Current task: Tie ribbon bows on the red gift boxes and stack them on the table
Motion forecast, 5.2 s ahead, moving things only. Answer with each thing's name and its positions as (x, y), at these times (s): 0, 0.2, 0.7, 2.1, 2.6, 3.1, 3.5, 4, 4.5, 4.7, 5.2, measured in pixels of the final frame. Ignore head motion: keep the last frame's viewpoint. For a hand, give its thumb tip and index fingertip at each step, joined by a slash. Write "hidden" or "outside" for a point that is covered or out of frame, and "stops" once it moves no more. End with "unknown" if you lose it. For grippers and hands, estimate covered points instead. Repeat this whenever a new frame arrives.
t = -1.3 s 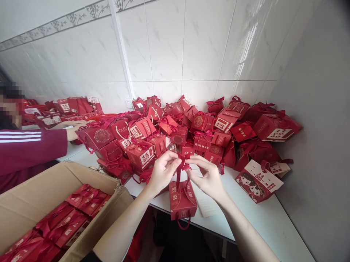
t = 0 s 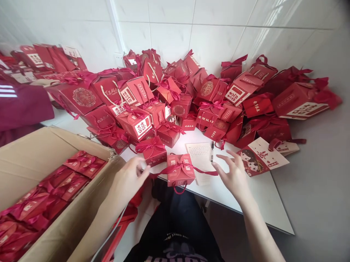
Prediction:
left hand: (149, 169)/(146, 167) (171, 171)/(168, 171) (170, 163)/(163, 169) (176, 165)/(177, 160) (182, 166)/(183, 165) (182, 165)/(181, 166) (186, 164)/(185, 165) (175, 168)/(176, 164) (169, 171)/(173, 167) (166, 169)/(172, 164) (179, 161)/(178, 163)
right hand: (213, 163)/(214, 158) (193, 160)/(193, 170) (195, 161)/(198, 166) (185, 160)/(181, 162) (209, 163)/(209, 162) (192, 167)/(198, 171) (193, 170)/(197, 173) (184, 163)/(180, 164) (182, 161)/(177, 162) (181, 161)/(182, 156) (180, 161)/(177, 163)

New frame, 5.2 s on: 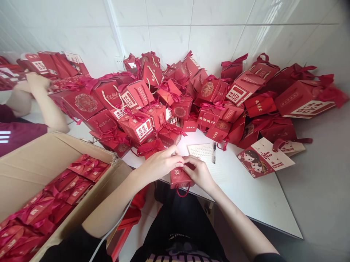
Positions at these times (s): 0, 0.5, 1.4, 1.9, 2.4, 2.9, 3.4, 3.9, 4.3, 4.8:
left hand: (180, 164)/(180, 166) (179, 158)/(177, 159) (183, 165)/(184, 169) (179, 159)/(184, 166) (178, 161)/(184, 169) (176, 162)/(180, 171) (173, 168)/(175, 171) (176, 173)/(177, 177) (170, 171)/(173, 174) (175, 169)/(171, 173)
right hand: (182, 164)/(179, 166) (183, 165)/(189, 162) (186, 163)/(185, 163) (189, 165)/(187, 167) (186, 166)/(183, 165) (189, 165)/(186, 167) (200, 169)/(192, 170) (188, 167)/(196, 177) (190, 168)/(197, 175) (193, 167)/(199, 176)

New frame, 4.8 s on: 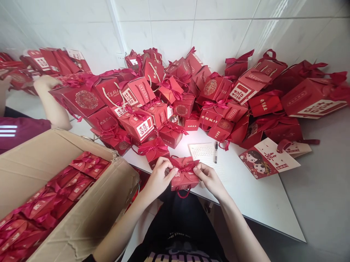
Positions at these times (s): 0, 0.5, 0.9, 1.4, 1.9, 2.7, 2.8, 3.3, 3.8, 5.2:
left hand: (175, 168)/(172, 172) (175, 169)/(172, 175) (180, 170)/(181, 168) (185, 171)/(185, 171) (182, 173)/(185, 172) (183, 171)/(185, 172) (183, 171)/(185, 172) (176, 173)/(175, 165) (178, 170)/(169, 179) (176, 170)/(171, 177)
right hand: (194, 167)/(200, 176) (200, 168)/(202, 175) (200, 159)/(198, 168) (185, 153)/(190, 154) (172, 159)/(172, 160) (180, 144)/(181, 149) (186, 144)/(190, 156) (203, 153)/(201, 153) (194, 173)/(196, 170) (199, 166)/(203, 176)

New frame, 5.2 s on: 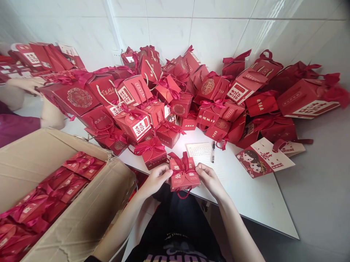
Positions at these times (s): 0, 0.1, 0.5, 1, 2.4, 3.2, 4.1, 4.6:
left hand: (173, 170)/(168, 178) (173, 170)/(168, 178) (174, 168)/(168, 176) (170, 166)/(164, 157) (178, 165)/(180, 165) (180, 167)/(181, 170) (181, 166)/(182, 168) (175, 159)/(174, 155)
right hand: (196, 166)/(200, 176) (196, 167)/(200, 175) (197, 165)/(202, 175) (208, 177)/(200, 167) (182, 187)/(174, 185) (178, 193)/(174, 198) (191, 185)/(198, 197) (200, 157)/(201, 168)

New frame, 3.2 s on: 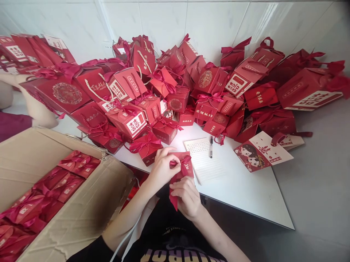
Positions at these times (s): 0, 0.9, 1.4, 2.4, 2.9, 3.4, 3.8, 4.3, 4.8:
left hand: (177, 164)/(178, 166) (178, 163)/(179, 164) (172, 156)/(171, 151) (168, 159)/(166, 161) (168, 160)/(166, 162) (171, 159)/(169, 160) (171, 157)/(170, 158) (171, 155)/(169, 155) (172, 157)/(169, 160)
right hand: (175, 190)/(171, 195) (189, 182)/(195, 193) (198, 154)/(199, 164) (190, 154)/(194, 162) (195, 155)/(196, 164) (182, 182)/(173, 175) (177, 182)/(170, 177) (175, 201)/(171, 199) (189, 179)/(191, 144)

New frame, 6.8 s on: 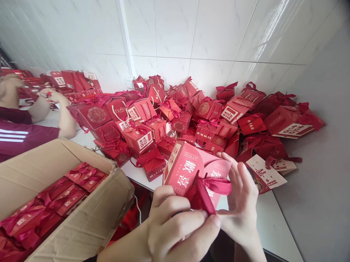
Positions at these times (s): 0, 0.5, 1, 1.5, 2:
red gift box with ribbon: (196, 177) (196, 177) (196, 176) (175, 168) (129, 235)
left hand: (208, 229)/(218, 219) (207, 225)/(219, 221) (209, 225)/(220, 224) (122, 174)/(126, 166) outside/(109, 189)

